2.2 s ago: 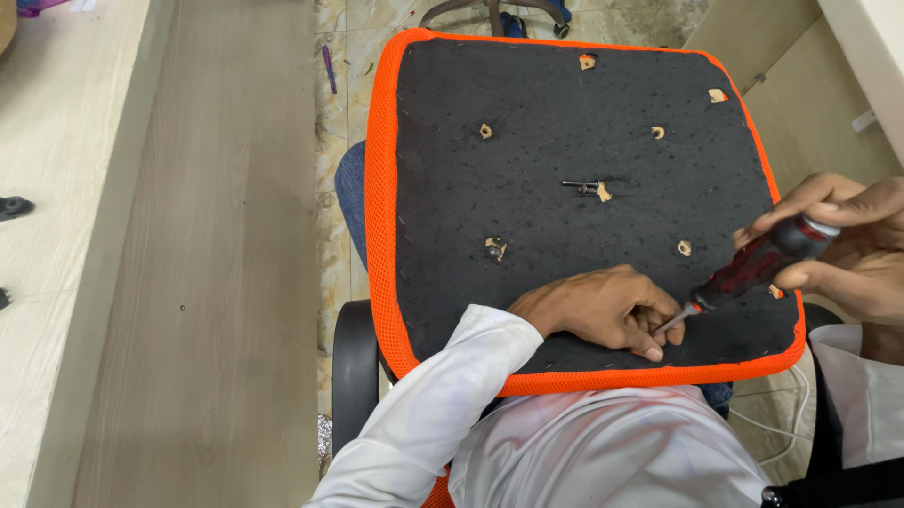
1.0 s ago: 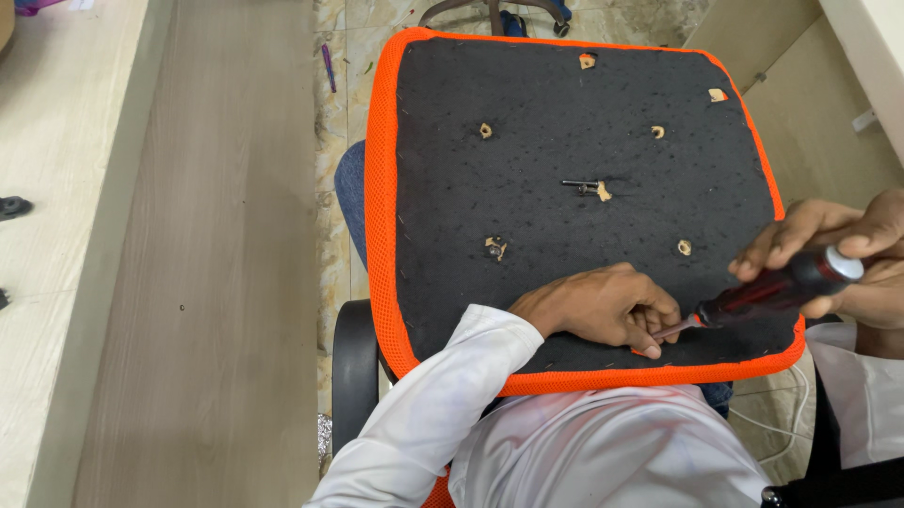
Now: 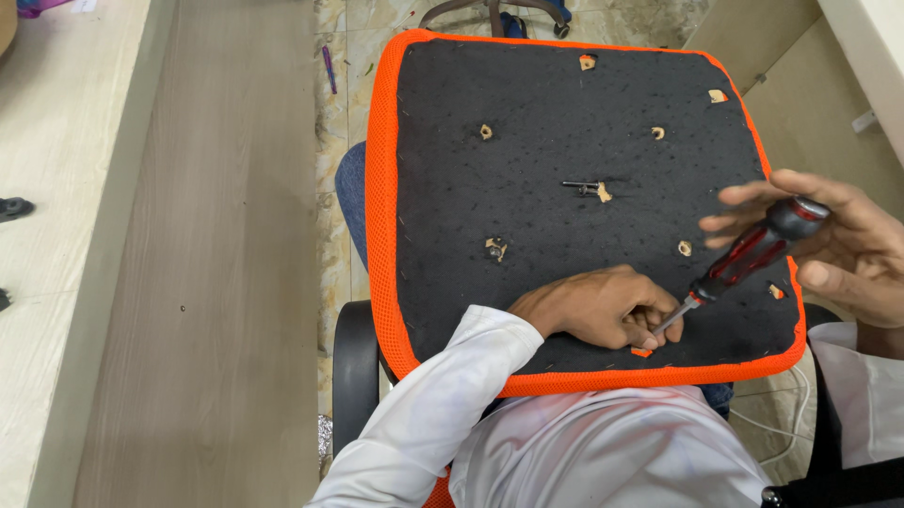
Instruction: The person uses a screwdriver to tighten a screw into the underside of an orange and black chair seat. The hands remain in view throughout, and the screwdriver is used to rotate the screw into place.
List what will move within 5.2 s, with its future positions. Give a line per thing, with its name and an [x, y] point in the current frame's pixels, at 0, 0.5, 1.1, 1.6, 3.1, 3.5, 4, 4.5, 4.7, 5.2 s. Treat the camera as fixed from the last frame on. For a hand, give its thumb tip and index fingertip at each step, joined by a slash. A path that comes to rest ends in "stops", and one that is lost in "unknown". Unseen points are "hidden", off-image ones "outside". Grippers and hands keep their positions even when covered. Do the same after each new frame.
left hand: [653, 349]/[666, 340] [656, 354]/[670, 340] [660, 350]/[674, 340] [660, 353]/[672, 341] [664, 350]/[665, 345] [656, 348]/[663, 343] [657, 348]/[659, 347] [672, 360]/[660, 347] [671, 356]/[661, 349] [679, 351]/[678, 333]
right hand: [809, 265]/[786, 191] [774, 277]/[787, 224] [806, 255]/[819, 209] [793, 271]/[814, 197] [774, 279]/[797, 202] [773, 281]/[809, 200] [797, 284]/[795, 227] [759, 291]/[769, 212] [790, 290]/[787, 226] [754, 282]/[766, 213]

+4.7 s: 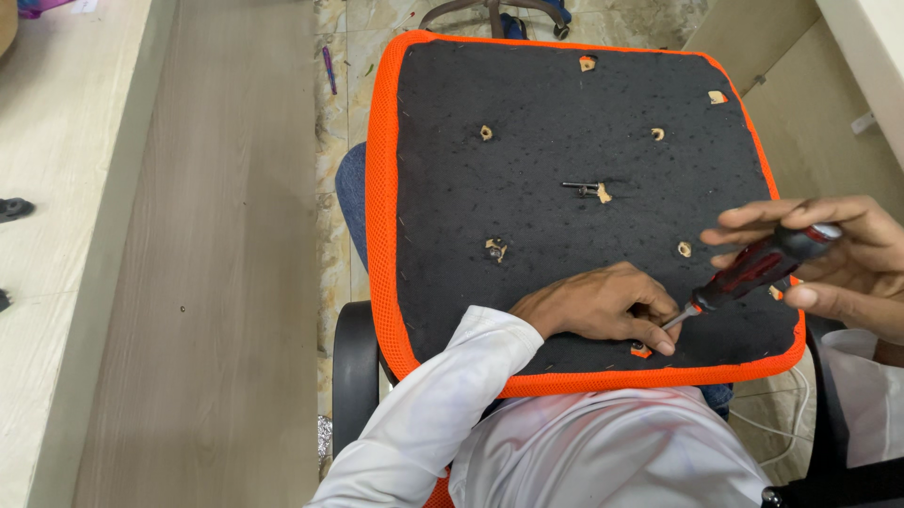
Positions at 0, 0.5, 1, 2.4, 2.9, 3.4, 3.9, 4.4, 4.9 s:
left hand: [671, 356]/[661, 349] [679, 351]/[678, 333] [673, 348]/[691, 332] [675, 339]/[692, 330] [673, 353]/[692, 329] [673, 335]/[693, 332] [653, 359]/[688, 330] stops
right hand: [790, 291]/[787, 227] [754, 282]/[766, 213] [788, 309]/[790, 238] [781, 273]/[786, 220] [768, 289]/[805, 222] [783, 274]/[791, 234] [763, 271]/[790, 225] [776, 274]/[799, 205] [776, 281]/[794, 221]

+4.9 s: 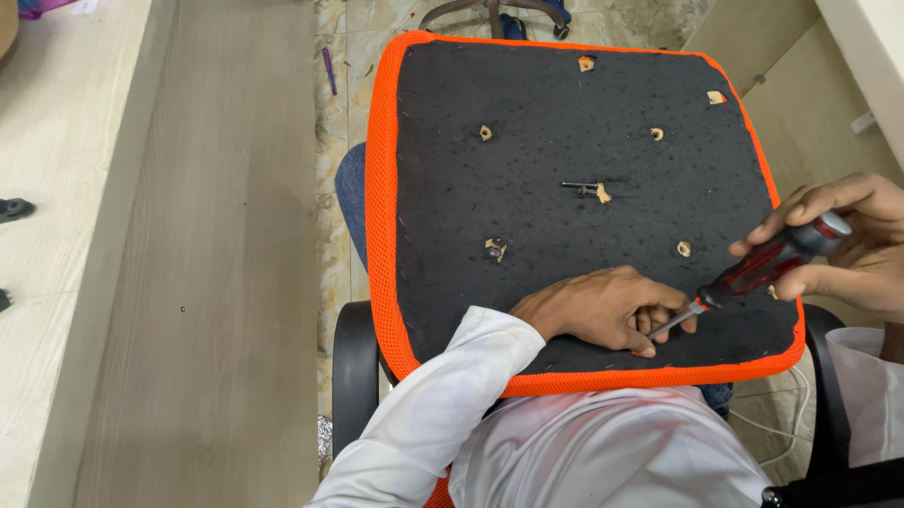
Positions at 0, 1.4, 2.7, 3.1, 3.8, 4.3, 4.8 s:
left hand: [651, 358]/[693, 329] [683, 343]/[678, 332] [680, 330]/[689, 319] [685, 350]/[685, 331] [680, 332]/[677, 331] [675, 348]/[675, 332] [678, 343]/[685, 326]
right hand: [776, 281]/[793, 220] [770, 305]/[776, 232] [791, 277]/[775, 227] [777, 326]/[782, 242] [793, 266]/[781, 224] [787, 301]/[766, 230] [789, 281]/[792, 223]

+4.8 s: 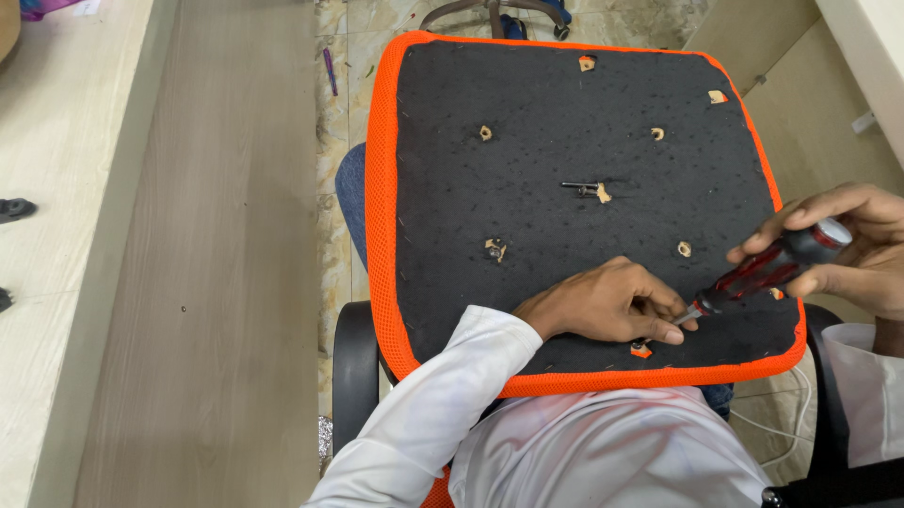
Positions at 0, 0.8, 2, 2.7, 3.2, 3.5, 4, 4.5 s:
left hand: [679, 343]/[685, 325] [678, 342]/[681, 325] [674, 329]/[706, 315] [669, 339]/[669, 333] [677, 352]/[670, 334] [676, 344]/[645, 336] [673, 356]/[663, 338] [665, 342]/[674, 331]
right hand: [790, 280]/[792, 222] [796, 291]/[773, 225] [790, 264]/[773, 204] [788, 276]/[765, 192] [783, 290]/[778, 222] [780, 276]/[757, 196] [777, 292]/[774, 226] [798, 270]/[777, 194]

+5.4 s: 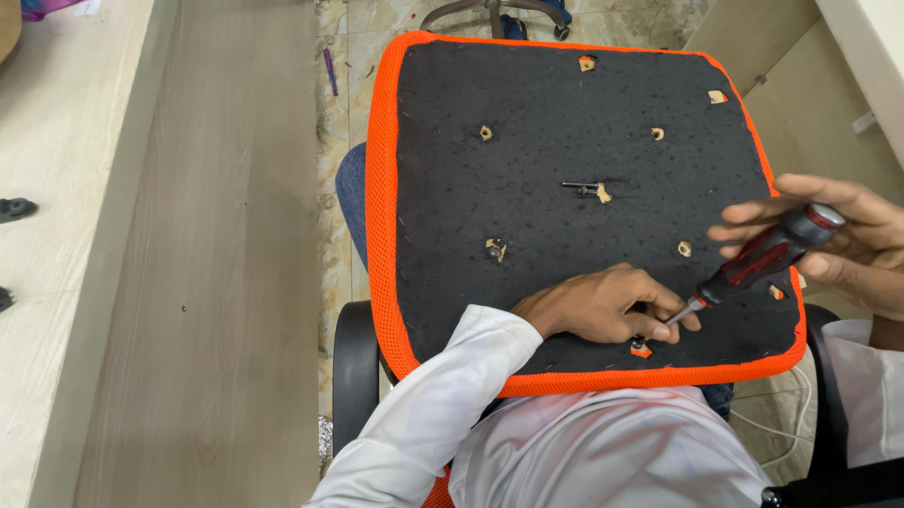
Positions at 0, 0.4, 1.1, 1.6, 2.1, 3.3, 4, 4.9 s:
left hand: [669, 338]/[680, 331] [666, 352]/[671, 330] [673, 353]/[647, 333] [671, 347]/[688, 329] [674, 346]/[685, 327] [676, 343]/[644, 336] stops
right hand: [805, 258]/[780, 185] [794, 292]/[776, 214] [775, 290]/[763, 222] [790, 277]/[761, 198] [759, 282]/[743, 216] [788, 263]/[746, 198] [774, 278]/[733, 197] [767, 280]/[723, 194]

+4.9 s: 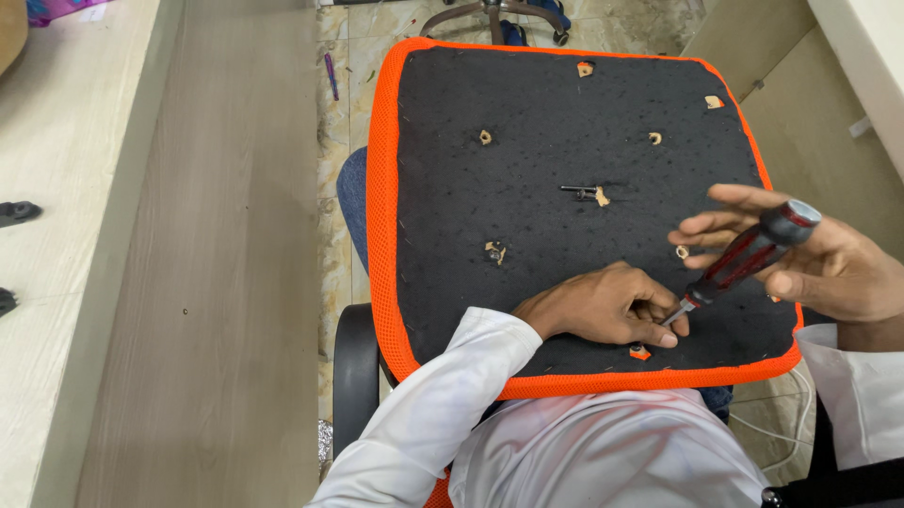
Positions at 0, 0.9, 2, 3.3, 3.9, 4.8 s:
left hand: [674, 345]/[639, 331] [670, 344]/[662, 335] [673, 344]/[670, 336] [670, 342]/[658, 338] [667, 341]/[634, 333] [666, 342]/[629, 332]
right hand: [764, 281]/[720, 195] [756, 254]/[734, 198] [753, 271]/[721, 206] [748, 278]/[736, 222] [791, 277]/[735, 202] [780, 270]/[721, 211]

